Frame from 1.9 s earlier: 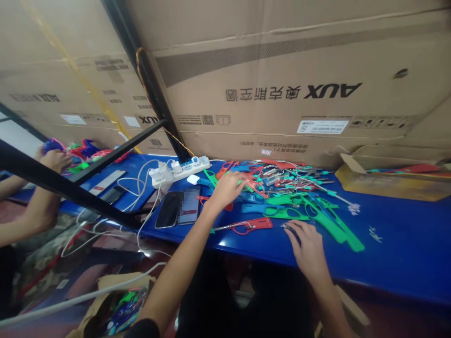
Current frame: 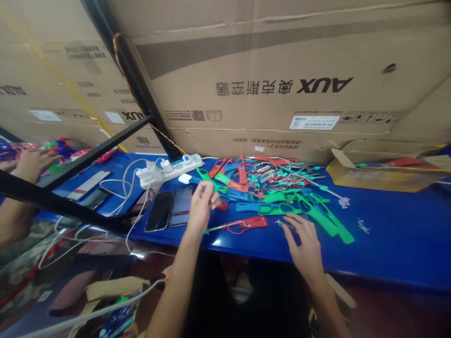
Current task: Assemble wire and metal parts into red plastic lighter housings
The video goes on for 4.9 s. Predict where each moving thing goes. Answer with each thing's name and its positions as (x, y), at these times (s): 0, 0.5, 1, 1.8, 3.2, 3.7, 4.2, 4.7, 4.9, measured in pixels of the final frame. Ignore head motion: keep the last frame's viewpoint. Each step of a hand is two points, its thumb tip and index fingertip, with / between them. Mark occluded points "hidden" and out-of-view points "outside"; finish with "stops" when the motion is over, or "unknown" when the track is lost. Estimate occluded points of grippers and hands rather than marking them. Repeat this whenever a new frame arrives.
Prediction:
small green trigger: hidden (229, 235) (236, 228) stops
left hand: (214, 181)/(213, 191) (225, 232)/(232, 229) (233, 228)/(235, 227) (235, 221)/(232, 225) (237, 223)/(234, 226) (234, 224)/(238, 222) (231, 224)/(232, 217) (229, 220)/(230, 221) (230, 222)/(231, 221)
right hand: (285, 227)/(282, 219) (254, 231)/(248, 223) (253, 231)/(246, 225) (258, 227)/(246, 224) (259, 228)/(245, 225) (258, 227)/(246, 224) (243, 233)/(234, 223) (242, 234)/(234, 222) (244, 231)/(234, 222)

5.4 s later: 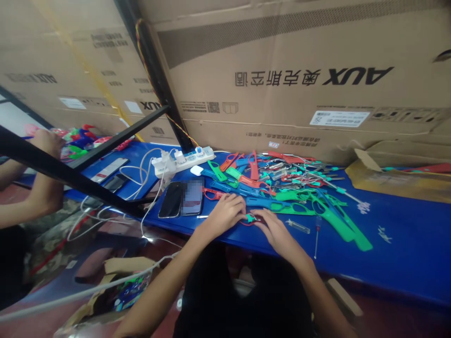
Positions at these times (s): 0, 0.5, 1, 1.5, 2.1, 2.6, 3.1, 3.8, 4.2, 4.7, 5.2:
left hand: (247, 216)/(243, 216) (247, 215)/(242, 215) (247, 217)/(242, 217) (248, 213)/(244, 215) (244, 214)/(243, 213) (238, 212)/(240, 213) (235, 215)/(236, 216) (228, 211)/(230, 210) (232, 214)/(235, 215) (232, 215)/(234, 213) (232, 216)/(233, 211)
right hand: (255, 222)/(249, 214) (257, 219)/(254, 222) (255, 221)/(254, 220) (256, 221)/(247, 215) (253, 221)/(244, 214) (253, 221)/(243, 215) (250, 225)/(244, 218) (250, 224)/(243, 217) (250, 224)/(243, 217) (252, 223)/(247, 216) (267, 219)/(266, 209)

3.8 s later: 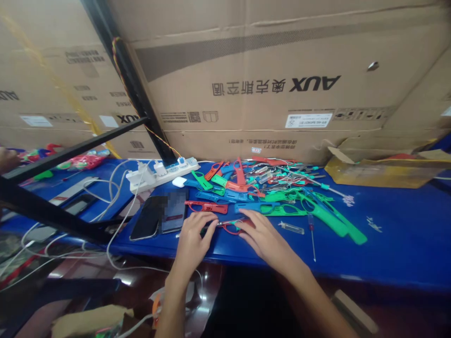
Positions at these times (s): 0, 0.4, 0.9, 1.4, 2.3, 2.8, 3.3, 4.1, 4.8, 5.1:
red lighter housing with metal tube: (235, 226) (237, 226) (239, 226) (245, 224) (248, 228) stops
clear lighter fuel tank: (292, 228) (292, 228) (292, 228) (292, 228) (251, 222) stops
left hand: (216, 221)/(219, 220) (221, 224)/(224, 225) (221, 225)/(223, 224) (221, 226)/(222, 220) (237, 221)/(241, 223) (236, 223)/(240, 223) (237, 224)/(241, 225) (240, 227)/(246, 229) (240, 226)/(242, 222) (240, 226)/(242, 228)
right hand: (241, 234)/(233, 226) (242, 234)/(234, 226) (244, 233)/(238, 226) (259, 224)/(256, 213) (256, 224)/(250, 220) (254, 222)/(250, 220) (254, 223)/(249, 221) stops

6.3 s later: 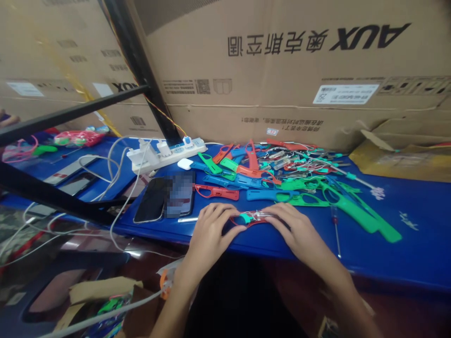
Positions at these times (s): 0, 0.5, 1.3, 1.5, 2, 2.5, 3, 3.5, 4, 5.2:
red lighter cover half: (252, 159) (252, 159) (252, 159) (252, 159) (252, 159) (252, 159) (252, 159) (252, 159) (256, 152) (253, 216)
clear lighter fuel tank: (261, 215) hidden hidden hidden hidden hidden hidden (271, 215) (270, 215) hidden
left hand: (244, 227)/(241, 215) (248, 230)/(247, 213) (253, 229)/(251, 218) (253, 229)/(251, 217) (252, 228)/(251, 216) (231, 225)/(228, 206) (229, 214)/(231, 214) (229, 221)/(227, 204) (223, 213)/(221, 200) (227, 215)/(232, 204)
right hand: (268, 216)/(261, 215) (268, 213)/(260, 213) (264, 222)/(251, 217) (262, 223)/(251, 217) (262, 226)/(251, 220) (263, 223)/(260, 215) (266, 221)/(264, 217) (260, 165)/(264, 167) (257, 155)/(267, 155) (275, 221)/(264, 209)

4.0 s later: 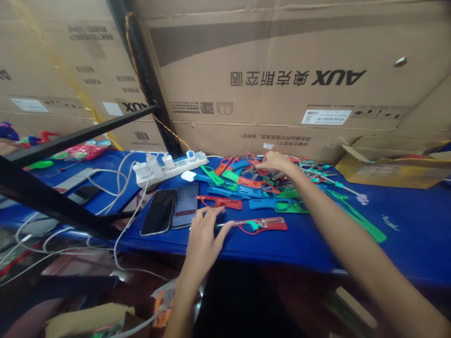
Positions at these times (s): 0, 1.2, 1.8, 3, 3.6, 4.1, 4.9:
red lighter housing with metal tube: (263, 224) (258, 226) (260, 225) (259, 227) (264, 253) (269, 276) (271, 278)
red lighter cover half: (256, 164) (259, 222) (260, 222) (259, 224) (265, 252) (271, 275) (274, 277)
small green trigger: (254, 225) (254, 225) (254, 224) (254, 226) (259, 247) (264, 272) (264, 271)
left hand: (230, 222)/(227, 210) (234, 223)/(239, 213) (234, 225)/(240, 219) (236, 225)/(240, 221) (229, 242)/(213, 219) (237, 240)/(248, 241) (252, 234)/(266, 256)
right hand: (257, 167)/(265, 167) (279, 227)/(268, 216) (278, 225)/(268, 218) (276, 226)/(269, 220) (279, 271)/(273, 254) (271, 290)/(262, 271) (267, 283)/(259, 263)

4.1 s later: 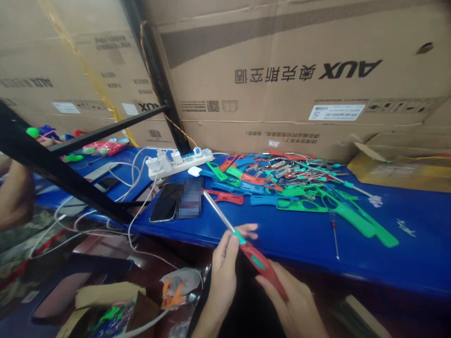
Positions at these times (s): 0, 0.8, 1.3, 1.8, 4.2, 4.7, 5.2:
red lighter housing with metal tube: (262, 267) (263, 267) (281, 248) (262, 258) (244, 211) (231, 209) (230, 209)
red lighter cover half: (263, 265) (264, 267) (282, 247) (264, 258) (245, 211) (232, 209) (232, 209)
small green trigger: (258, 263) (256, 260) (279, 243) (257, 251) (242, 195) hidden hidden
left hand: (233, 231)/(245, 233) (246, 225)/(259, 246) (266, 212)/(282, 212) (240, 206)/(252, 234) (245, 194)/(250, 195) (225, 191)/(237, 195) (223, 192)/(235, 196)

